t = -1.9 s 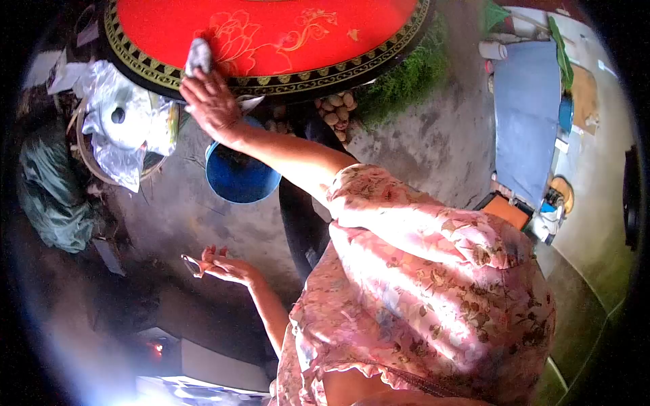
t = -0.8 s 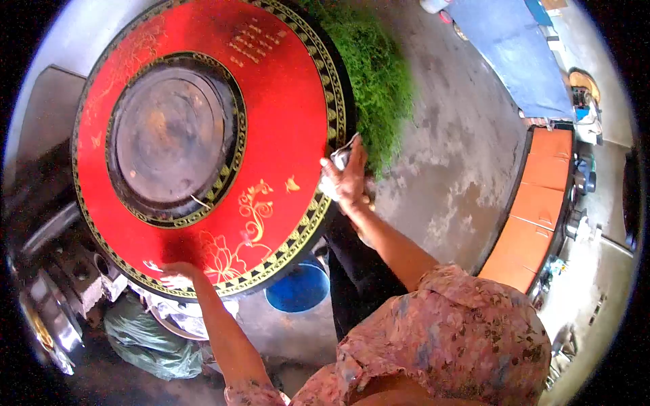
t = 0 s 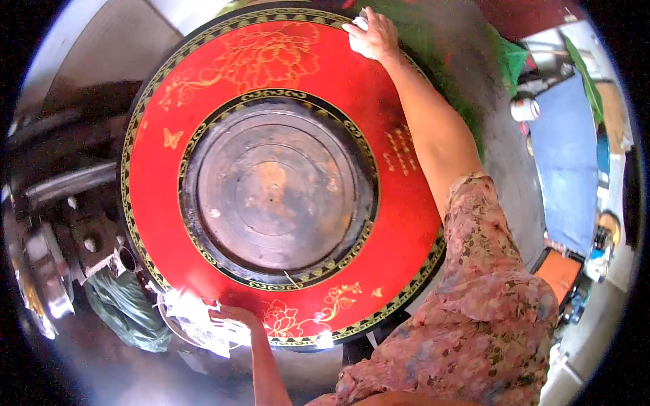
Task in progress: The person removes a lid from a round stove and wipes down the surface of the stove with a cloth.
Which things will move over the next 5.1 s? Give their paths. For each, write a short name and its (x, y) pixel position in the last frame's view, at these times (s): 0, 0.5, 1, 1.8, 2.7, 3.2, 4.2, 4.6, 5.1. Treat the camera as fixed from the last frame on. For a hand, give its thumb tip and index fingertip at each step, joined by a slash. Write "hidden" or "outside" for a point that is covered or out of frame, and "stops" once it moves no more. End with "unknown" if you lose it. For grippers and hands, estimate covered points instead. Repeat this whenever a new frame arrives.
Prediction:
grey-white wiping cloth: (360, 32) (165, 84) (133, 141) (161, 282) (152, 189) (218, 86) (208, 103) (215, 97) (212, 104)
right hand: (343, 28)/(366, 8) (148, 84)/(146, 68) (126, 110)/(119, 126) (143, 281)/(142, 277) (158, 190)/(144, 187) (203, 109)/(193, 76) (189, 120)/(163, 80) (197, 112)/(175, 73) (188, 121)/(176, 74)

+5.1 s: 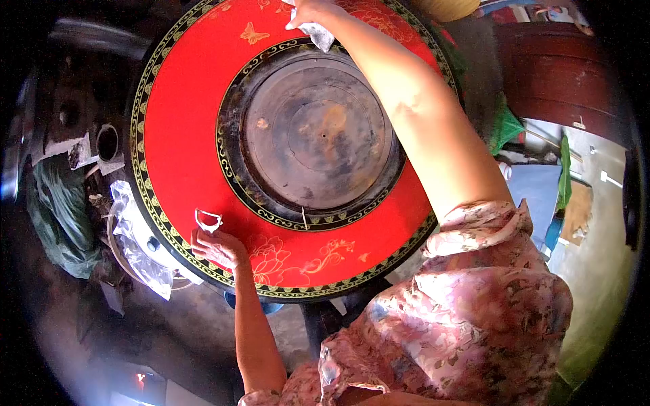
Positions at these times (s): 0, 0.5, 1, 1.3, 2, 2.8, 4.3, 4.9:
grey-white wiping cloth: (315, 30) (335, 21) (329, 20) (329, 19) (212, 57) (127, 129) (307, 224) (339, 249)
metal vegetable peeler: (208, 221) (208, 222) (207, 223) (208, 222) (205, 224) (206, 226) (196, 344) (203, 328)
left hand: (211, 231)/(198, 229) (212, 233)/(197, 229) (211, 232)/(198, 228) (212, 231)/(198, 229) (209, 229)/(195, 229) (208, 233)/(197, 230) (208, 341)/(207, 330) (217, 327)/(216, 321)
right hand: (286, 30)/outside (316, 15)/outside (312, 12)/outside (314, 7)/outside (221, 87)/(213, 66) (143, 149)/(127, 132) (309, 249)/(304, 247) (338, 262)/(344, 259)

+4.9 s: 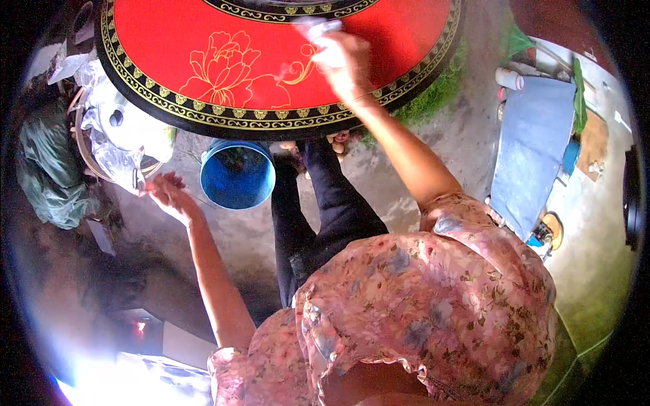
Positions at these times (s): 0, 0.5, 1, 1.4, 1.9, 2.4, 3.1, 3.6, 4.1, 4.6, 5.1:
grey-white wiping cloth: (320, 30) (289, 49) (297, 45) (300, 47) (288, 50) (291, 53) (293, 52) (302, 59) (286, 57) (301, 65) (301, 59)
metal vegetable peeler: (140, 183) (160, 78) (164, 33) (165, 30) (165, 28) (164, 31) (161, 39) (162, 44) stops
left hand: (158, 178)/(161, 174) (172, 92)/(169, 94) (186, 53)/(169, 43) (186, 50)/(169, 33) (187, 51)/(171, 31) (186, 51)/(170, 33) (186, 49)/(169, 27) (186, 50)/(169, 31) stops
right hand: (321, 56)/(328, 41) (294, 64)/(299, 45) (295, 64)/(299, 46) (296, 66)/(304, 48) (288, 68)/(302, 53) (284, 66)/(300, 56) (285, 65)/(300, 53) (292, 76)/(306, 65) (282, 73)/(298, 61) (288, 75)/(303, 67) (293, 71)/(311, 62)

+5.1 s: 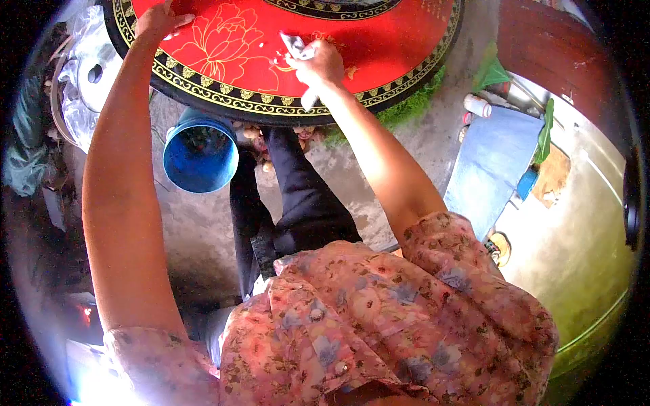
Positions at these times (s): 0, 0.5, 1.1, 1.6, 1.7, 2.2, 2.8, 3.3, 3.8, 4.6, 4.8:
grey-white wiping cloth: (300, 50) (284, 36) (292, 37) (273, 45) (291, 37) (262, 52) (261, 57) (279, 38) (268, 49) (265, 61) (281, 39)
right hand: (289, 60)/(308, 54) (279, 49)/(293, 42) (284, 51)/(299, 46) (277, 56)/(286, 43) (283, 53)/(292, 43) (269, 56)/(276, 45) (273, 58)/(275, 47) (278, 48)/(284, 39) (279, 48)/(283, 44) (275, 57)/(282, 46) (282, 42)/(287, 36)

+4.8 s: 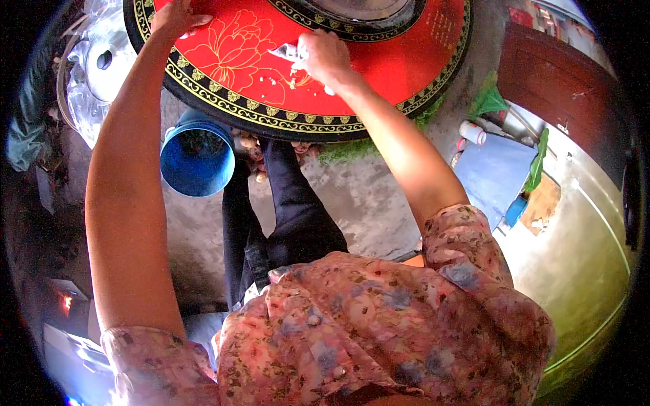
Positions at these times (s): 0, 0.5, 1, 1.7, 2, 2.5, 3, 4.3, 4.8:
grey-white wiping cloth: (294, 54) (411, 73) (281, 95) (360, 99) (434, 78) (220, 118) (392, 83) (117, 43) (216, 124)
metal vegetable peeler: (185, 3) outside outside outside outside outside outside (186, 206) (177, 209)
left hand: (207, 15)/outside (209, 17)/outside (202, 20)/outside (200, 19)/outside (201, 21)/outside (206, 20)/outside (204, 22)/outside (194, 207)/(206, 209) (185, 211)/(196, 213)
right hand: (294, 57)/(300, 51) (397, 63)/(412, 56) (280, 103)/(282, 82) (349, 108)/(354, 96) (436, 72)/(447, 67) (220, 117)/(220, 119) (371, 84)/(397, 73) (114, 48)/(109, 39) (235, 144)/(221, 136)

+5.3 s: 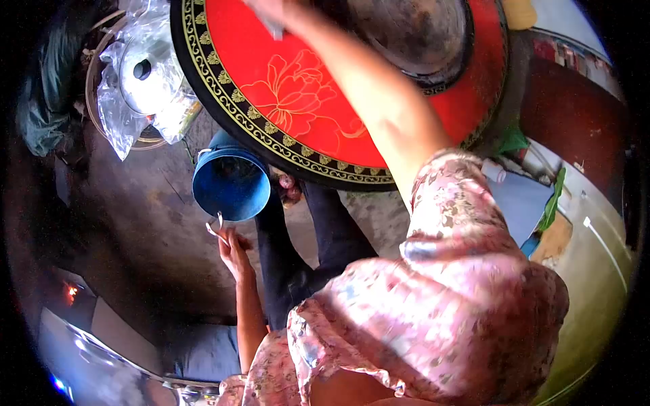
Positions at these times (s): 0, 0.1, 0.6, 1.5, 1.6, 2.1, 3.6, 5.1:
grey-white wiping cloth: (270, 20) (247, 39) (395, 137) (466, 150) (484, 129) (502, 27) (501, 28) outside
metal vegetable peeler: (215, 226) (207, 209) (196, 43) outside outside outside outside outside
left hand: (228, 229)/(235, 232) (221, 216)/(228, 219) (206, 59)/(206, 50) outside outside outside outside outside
right hand: outside (249, 70)/(247, 41) (373, 152)/(393, 137) (469, 143)/(477, 154) (486, 124)/(492, 135) (504, 19)/(514, 26) (497, 22)/(506, 23) outside

